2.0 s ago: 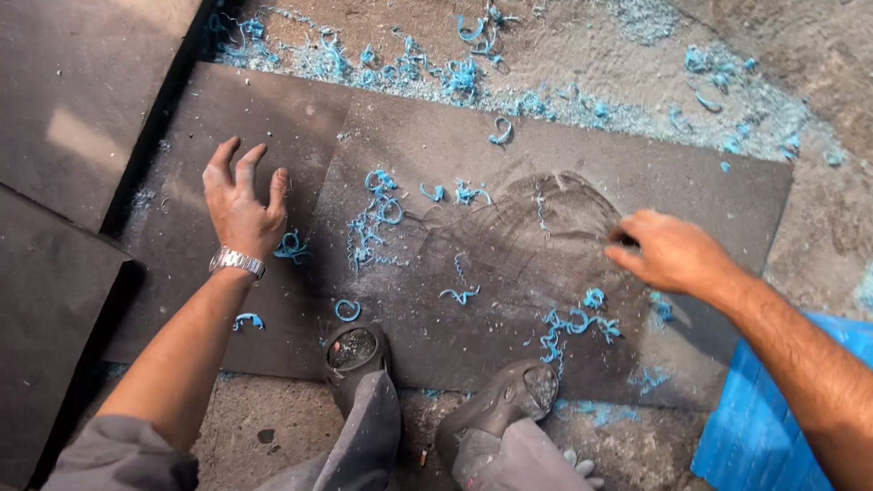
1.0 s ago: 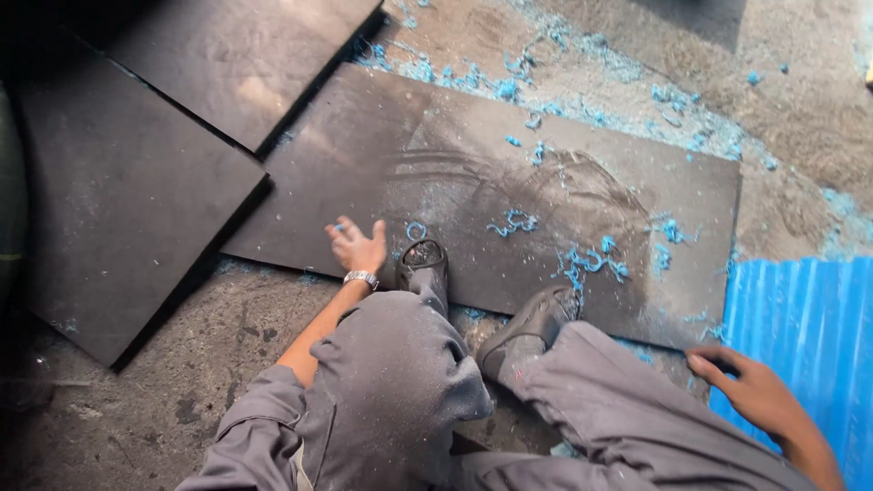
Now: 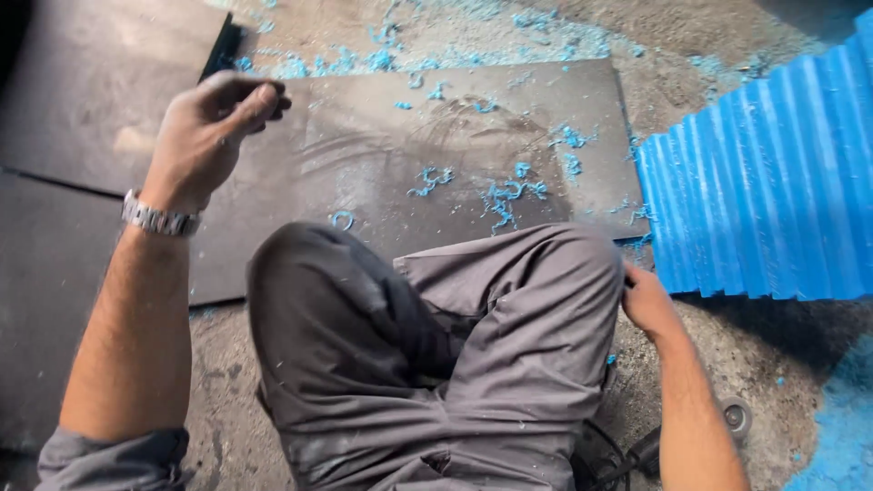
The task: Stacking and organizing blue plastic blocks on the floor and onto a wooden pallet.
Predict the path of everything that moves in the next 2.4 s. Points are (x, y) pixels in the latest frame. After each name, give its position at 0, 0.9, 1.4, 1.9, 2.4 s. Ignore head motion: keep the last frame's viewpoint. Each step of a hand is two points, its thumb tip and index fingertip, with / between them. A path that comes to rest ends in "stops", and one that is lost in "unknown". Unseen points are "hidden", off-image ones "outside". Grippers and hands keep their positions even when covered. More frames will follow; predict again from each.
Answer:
blue plastic block with holes: hidden outside outside (645, 168) (398, 184)
left hand: (272, 91)/(281, 87) (408, 212)/(410, 204) (462, 208)/(461, 204) (476, 201)/(438, 123) (363, 193)/(342, 175)
right hand: (616, 276)/(610, 265) outside unknown

